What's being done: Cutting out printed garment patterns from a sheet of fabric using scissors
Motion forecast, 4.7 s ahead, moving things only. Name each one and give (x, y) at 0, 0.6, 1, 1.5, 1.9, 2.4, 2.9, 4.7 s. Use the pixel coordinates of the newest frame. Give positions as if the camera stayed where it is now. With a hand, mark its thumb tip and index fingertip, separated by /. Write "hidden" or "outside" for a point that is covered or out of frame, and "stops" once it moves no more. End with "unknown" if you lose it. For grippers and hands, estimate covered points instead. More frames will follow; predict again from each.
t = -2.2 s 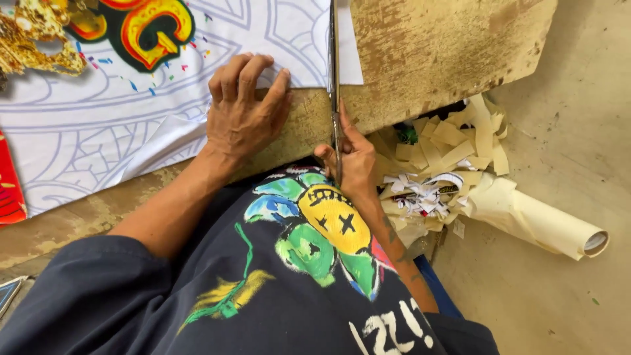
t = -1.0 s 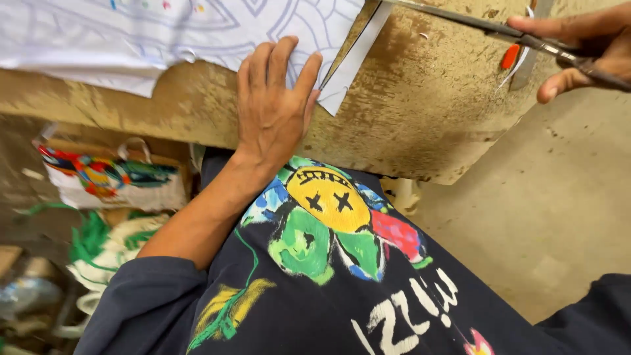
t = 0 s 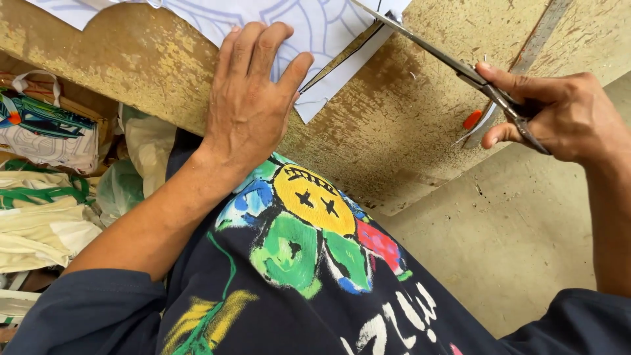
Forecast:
large metal scissors: (475, 79) (468, 77) (442, 85) (407, 91) (379, 95) (347, 91) (317, 86) outside
left hand: (289, 66)/(302, 55) (284, 65)/(303, 53) (276, 61)/(306, 50) (302, 93)/(310, 52) (293, 106)/(307, 50) (273, 8)/outside outside unknown
right hand: (488, 143)/(486, 71) (479, 144)/(481, 73) (441, 156)/(458, 78) (395, 167)/(423, 92) (360, 173)/(394, 103) (314, 164)/(364, 104) (274, 149)/(334, 96) (159, 24)/outside

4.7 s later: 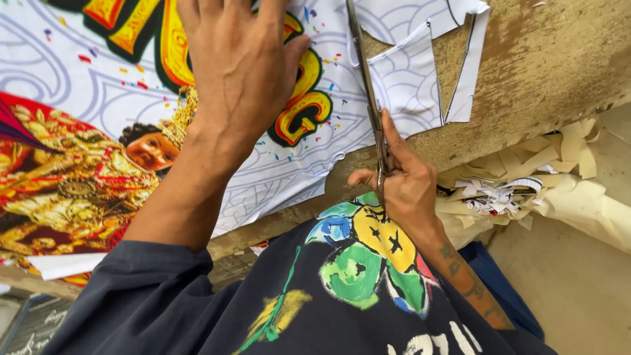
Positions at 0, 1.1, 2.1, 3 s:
large metal scissors: (374, 108) (343, 97) outside outside
right hand: (358, 171)/(386, 115) (329, 153)/(354, 103) outside outside

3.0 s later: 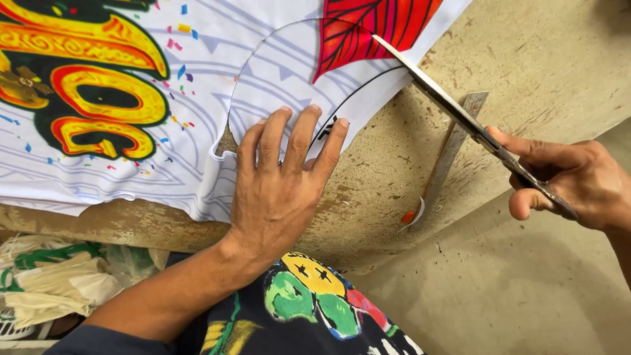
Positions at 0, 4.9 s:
large metal scissors: (478, 131) (342, 127)
right hand: (507, 211)/(496, 132) (300, 173)/(348, 128)

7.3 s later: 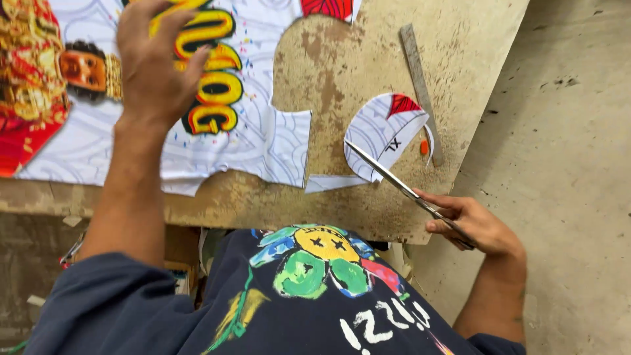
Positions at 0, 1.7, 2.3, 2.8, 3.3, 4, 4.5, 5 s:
large metal scissors: (414, 197) (434, 68) (430, 50) (429, 46) (428, 41) (432, 130) (479, 140) (425, 118)
printed Sinulog fabric panel: (99, 89) (106, 57) (128, 38) (130, 29) (118, 38) (144, 129) (187, 165) (221, 172)
curved fabric scrap marked XL: (383, 133) (442, 78) (422, 79) stops
left hand: (204, 49)/(192, 17) outside outside outside/(328, 4) (225, 39)/(224, 18) (178, 209)/(137, 147) (268, 162)/(261, 142) (317, 153)/(306, 131)
right hand: (425, 228)/(412, 192) (413, 100)/(436, 70) (357, 39)/(366, 10) (391, 36)/(411, 13) (418, 87)/(441, 37) (462, 172)/(446, 129) (527, 189)/(496, 143) (477, 148)/(447, 122)

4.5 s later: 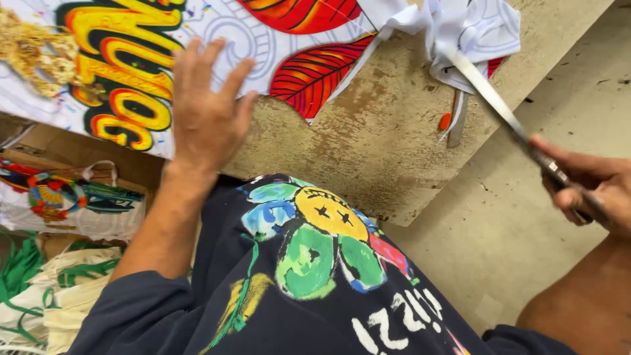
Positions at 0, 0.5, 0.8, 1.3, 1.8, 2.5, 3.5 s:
large metal scissors: (518, 128) (461, 83) (447, 74) (437, 69) (425, 63) (412, 56) (388, 57)
printed Sinulog fabric panel: (138, 64) (188, 87) stops
left hand: (253, 89)/(247, 58) (317, 93)/(311, 59) (320, 98)/(311, 58) (320, 98)/(311, 59) (321, 100)/(312, 61) (322, 97)/(314, 59) (326, 107)/(314, 59)
right hand: (554, 200)/(534, 137) (514, 137)/(483, 95) (485, 129)/(466, 75) (468, 125)/(456, 72) (454, 121)/(440, 62) (430, 116)/(425, 52) (397, 123)/(401, 53)

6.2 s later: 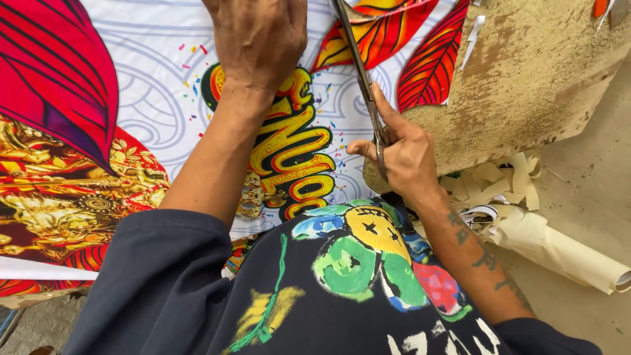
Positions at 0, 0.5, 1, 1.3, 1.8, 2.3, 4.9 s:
large metal scissors: (367, 89) (344, 83) (451, 13) outside outside outside outside
printed Sinulog fabric panel: (168, 148) (168, 148) (168, 148) (212, 143) (205, 129) (198, 122) hidden
right hand: (349, 146)/(376, 89) (321, 132)/(354, 81) (484, 57)/(455, 9) (506, 14)/outside (470, 13)/outside (459, 15)/outside outside

